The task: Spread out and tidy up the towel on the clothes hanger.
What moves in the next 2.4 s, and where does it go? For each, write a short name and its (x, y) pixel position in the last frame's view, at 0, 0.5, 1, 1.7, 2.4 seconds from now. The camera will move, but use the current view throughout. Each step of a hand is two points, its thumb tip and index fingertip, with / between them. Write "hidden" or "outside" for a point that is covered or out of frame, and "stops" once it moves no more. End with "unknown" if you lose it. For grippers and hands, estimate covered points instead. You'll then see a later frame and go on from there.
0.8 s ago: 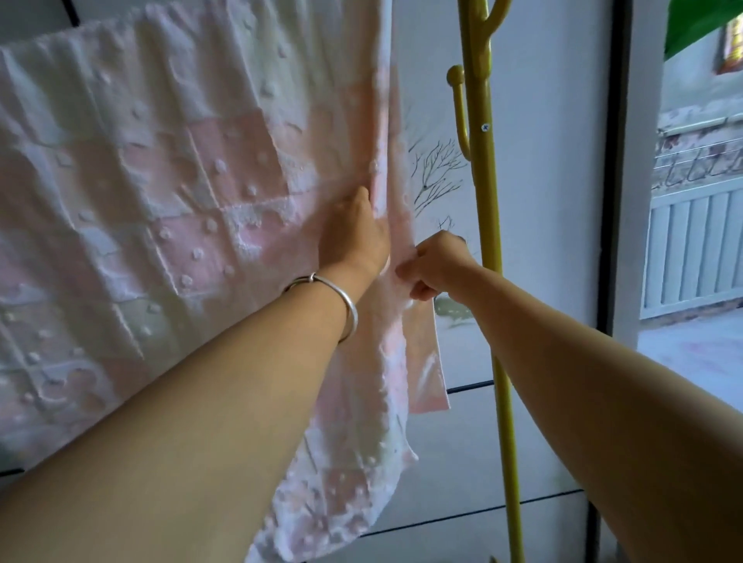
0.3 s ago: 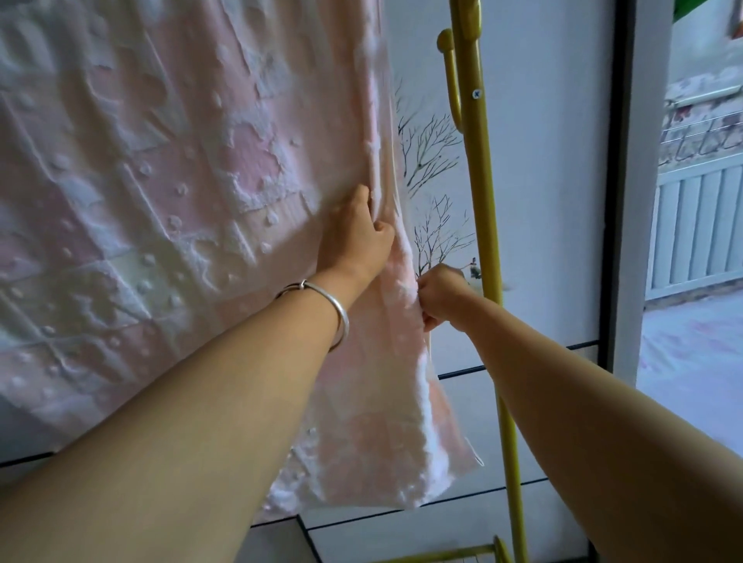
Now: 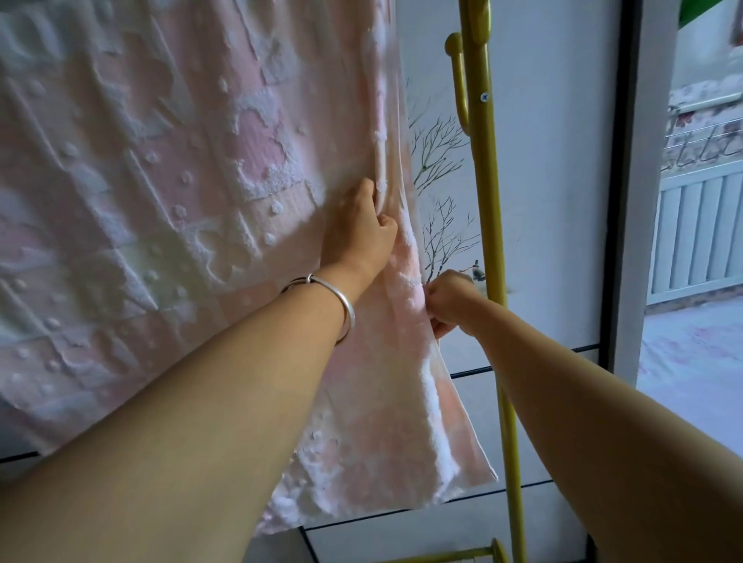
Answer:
pink checkered towel: (197, 215) (150, 233) (136, 221) outside outside
left hand: (378, 213)/(381, 206) (322, 180)/(318, 188) outside outside outside
right hand: (430, 298)/(420, 320) (408, 152)/(402, 131) outside outside outside

